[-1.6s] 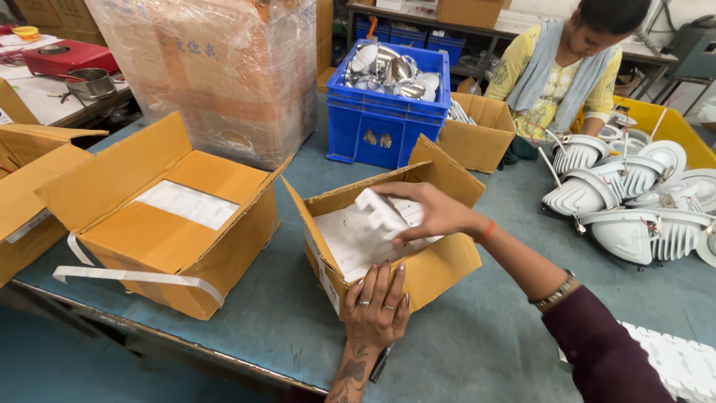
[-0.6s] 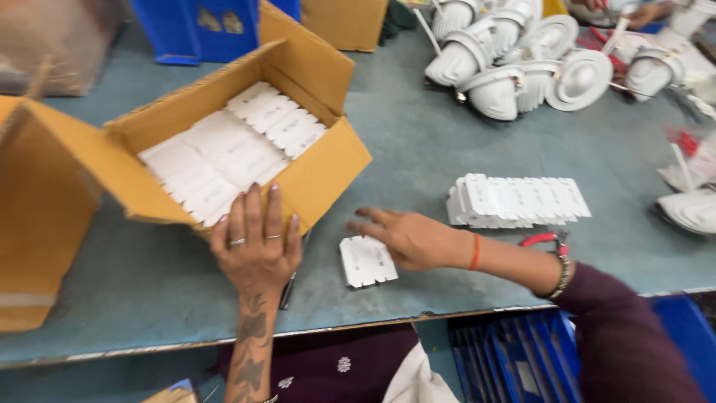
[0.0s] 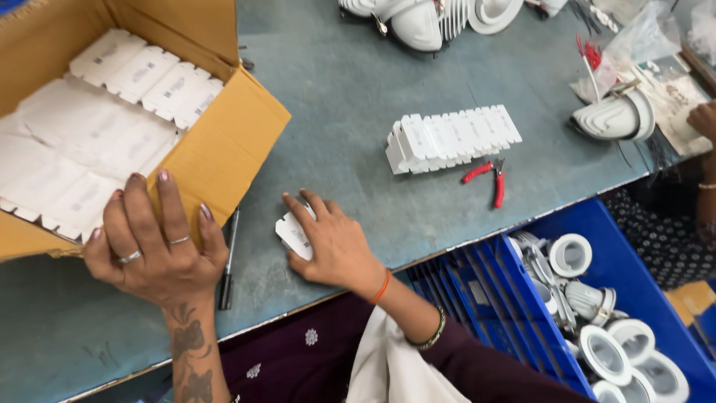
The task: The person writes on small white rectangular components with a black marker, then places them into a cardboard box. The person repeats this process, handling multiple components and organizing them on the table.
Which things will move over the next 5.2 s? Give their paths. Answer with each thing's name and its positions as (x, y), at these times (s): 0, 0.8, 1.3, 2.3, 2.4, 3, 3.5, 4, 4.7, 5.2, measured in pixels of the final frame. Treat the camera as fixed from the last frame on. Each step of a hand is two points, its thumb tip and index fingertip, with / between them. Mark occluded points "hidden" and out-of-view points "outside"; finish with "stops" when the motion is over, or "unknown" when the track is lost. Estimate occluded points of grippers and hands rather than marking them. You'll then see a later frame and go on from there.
pair of small white rectangular components: (123, 64) (127, 57) (141, 57) (142, 40) (144, 36) (144, 38) (133, 36) (128, 58) (86, 119) (112, 73)
left hand: (197, 213)/(162, 175) (207, 191)/(175, 157) (215, 174)/(188, 141) (209, 152)/(184, 119) (197, 153)/(180, 120) (205, 163)/(172, 128) (210, 153)/(183, 126) (216, 174)/(191, 141) (208, 182)/(187, 149) (190, 147)/(170, 123)
right hand: (293, 256)/(289, 191) (161, 72)/(88, 30) (169, 85)/(125, 41) (176, 70)/(107, 26) (175, 71)/(109, 27) (170, 73)/(99, 28) (168, 69)/(90, 22) (163, 96)/(88, 47) (163, 115)/(40, 126) (143, 89)/(45, 59)

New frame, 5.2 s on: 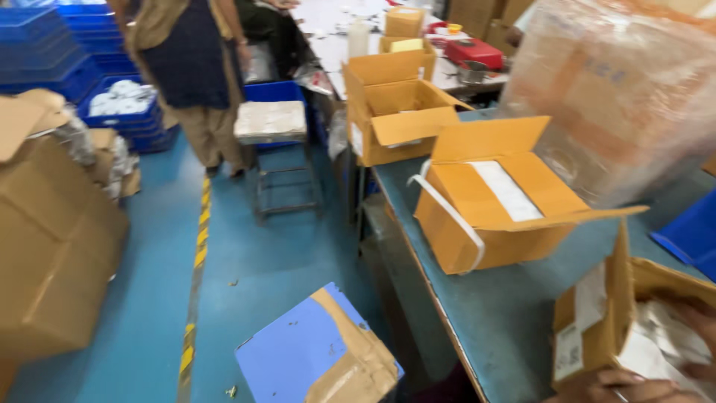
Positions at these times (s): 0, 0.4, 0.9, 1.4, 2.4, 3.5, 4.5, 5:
pair of small white rectangular components: (677, 334) outside outside outside outside outside outside outside
right hand: (679, 358)/(652, 291) outside outside outside outside outside outside outside

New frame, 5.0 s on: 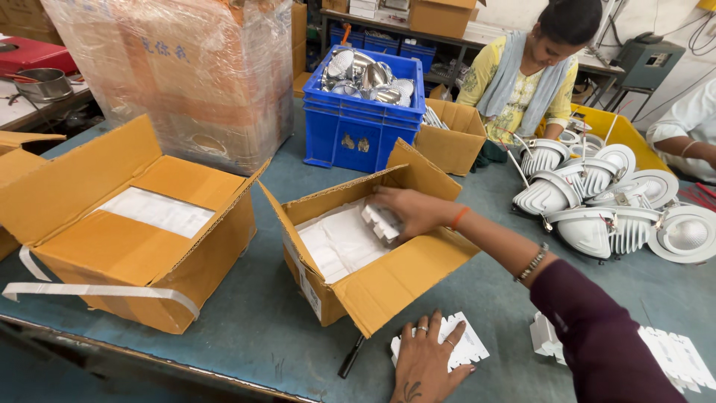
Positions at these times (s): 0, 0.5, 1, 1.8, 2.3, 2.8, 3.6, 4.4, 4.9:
pair of small white rectangular components: (409, 349) (406, 356) (405, 361) (416, 371) (416, 372) (410, 379) (392, 377) (405, 374) (425, 369)
pair of small white rectangular components: (461, 340) (460, 346) (461, 351) (462, 351) (461, 351) (446, 359) (436, 357) (444, 354) (459, 351)
pair of small white rectangular components: (381, 223) (502, 250) (498, 336) (488, 335) (493, 336) (479, 343) (489, 338) stops
left hand: (471, 371)/(460, 323) (471, 375)/(459, 325) (472, 380)/(462, 329) (428, 396)/(405, 348) (430, 397)/(389, 347) outside/(392, 360) (487, 377)/(470, 315) (493, 356)/(468, 299) (435, 363)/(414, 335)
right hand: (395, 245)/(368, 203) (514, 281)/(484, 219) (521, 341)/(473, 327) (497, 364)/(467, 318) (502, 371)/(489, 297) (491, 375)/(484, 311) (501, 325)/(495, 314) (497, 331)/(489, 312) (497, 333)/(491, 309)

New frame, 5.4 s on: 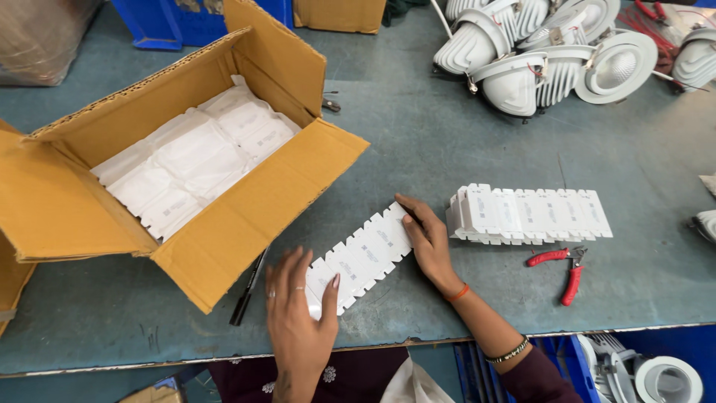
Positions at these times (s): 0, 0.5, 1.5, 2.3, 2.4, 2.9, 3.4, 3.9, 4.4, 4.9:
pair of small white rectangular components: (329, 285) (318, 254) (295, 300) (311, 310) (311, 310) (311, 310) (331, 312) (328, 326) stops
pair of small white rectangular components: (361, 256) (349, 243) (330, 270) (351, 272) (351, 272) (351, 272) (358, 270) (355, 280) stops
black marker pen: (248, 289) (248, 289) (248, 289) (254, 279) (242, 292) (293, 314) (364, 329) (321, 342) (382, 349) (555, 320)
left hand: (342, 277)/(313, 248) (385, 265)/(368, 212) (395, 265)/(384, 219) (244, 302)/(237, 297) (235, 309)/(233, 308) (285, 343)/(294, 336) (347, 354)/(348, 369) (315, 369)/(319, 361) (349, 395)/(354, 402) (289, 387)/(302, 387)
right hand: (406, 219)/(397, 198) (393, 227)/(384, 203) (391, 230)/(389, 203) (410, 217)/(409, 201) (406, 221)/(405, 205) (408, 218)/(404, 208) (392, 216)/(391, 201) (393, 221)/(391, 203) (359, 360)/(354, 366) (521, 313)/(511, 312)

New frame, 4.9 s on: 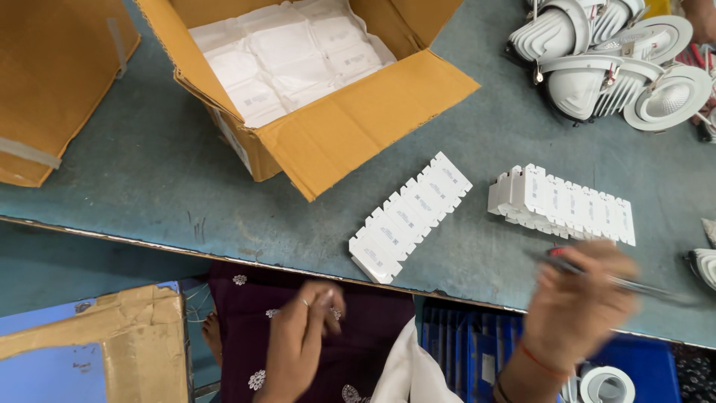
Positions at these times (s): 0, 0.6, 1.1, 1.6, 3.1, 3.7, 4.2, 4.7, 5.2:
pair of small white rectangular components: (380, 250) (379, 250) (385, 253) (383, 254) (376, 240) stops
pair of small white rectangular components: (412, 215) (406, 216) (410, 212) (407, 206) (405, 200) stops
pair of small white rectangular components: (443, 181) (429, 183) (433, 171) (435, 170) (426, 163) stops
black marker pen: (610, 278) (455, 173) (465, 158) (431, 225) (418, 266) (426, 259) stops
left hand: (331, 296)/(339, 300) (373, 282)/(359, 213) (383, 286)/(364, 216) (379, 281)/(365, 213) (375, 278)/(364, 213) (375, 276)/(366, 213) stops
right hand: (592, 262)/(578, 262) (448, 179)/(439, 153) (455, 157)/(451, 128) (403, 230)/(402, 225) (375, 257)/(376, 251) (379, 254)/(382, 254) stops

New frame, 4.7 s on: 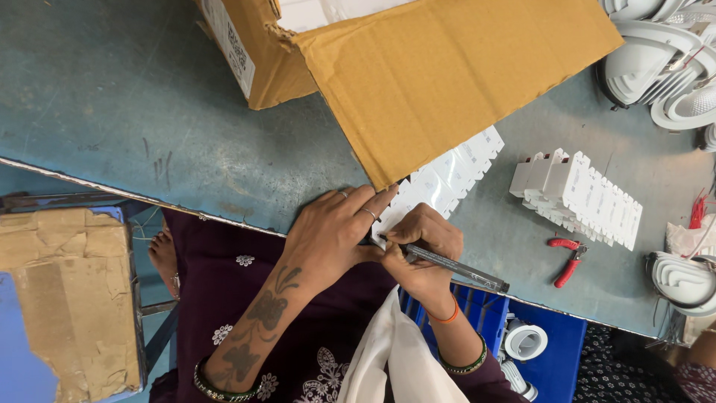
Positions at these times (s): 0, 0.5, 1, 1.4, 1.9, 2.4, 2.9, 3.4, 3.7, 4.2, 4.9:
pair of small white rectangular components: (394, 221) (394, 222) (395, 223) (395, 223) (395, 224) (395, 225) (396, 225) (395, 225) (395, 225) (404, 239) (404, 236)
black marker pen: (447, 263) (448, 263) (449, 264) (450, 265) (452, 263) (452, 262) (450, 262) (451, 260) (453, 260) (481, 236) (466, 233)
left hand: (382, 256)/(392, 184) (383, 258)/(392, 185) (385, 259)/(392, 185) (384, 259)/(391, 186) (386, 261)/(391, 188) (385, 261)/(390, 188) (385, 262)/(390, 189) (384, 264)/(390, 189) (384, 264)/(389, 189) (390, 272)/(401, 188) (395, 269)/(402, 187)
right hand: (391, 238)/(400, 241) (394, 239)/(404, 243) (397, 241)/(402, 242) (394, 243)/(401, 243) (400, 239)/(409, 243) (399, 238)/(409, 243) (400, 238)/(409, 242) (401, 236)/(409, 239) (402, 236)/(411, 240) (427, 222)/(433, 226) (416, 215)/(421, 215)

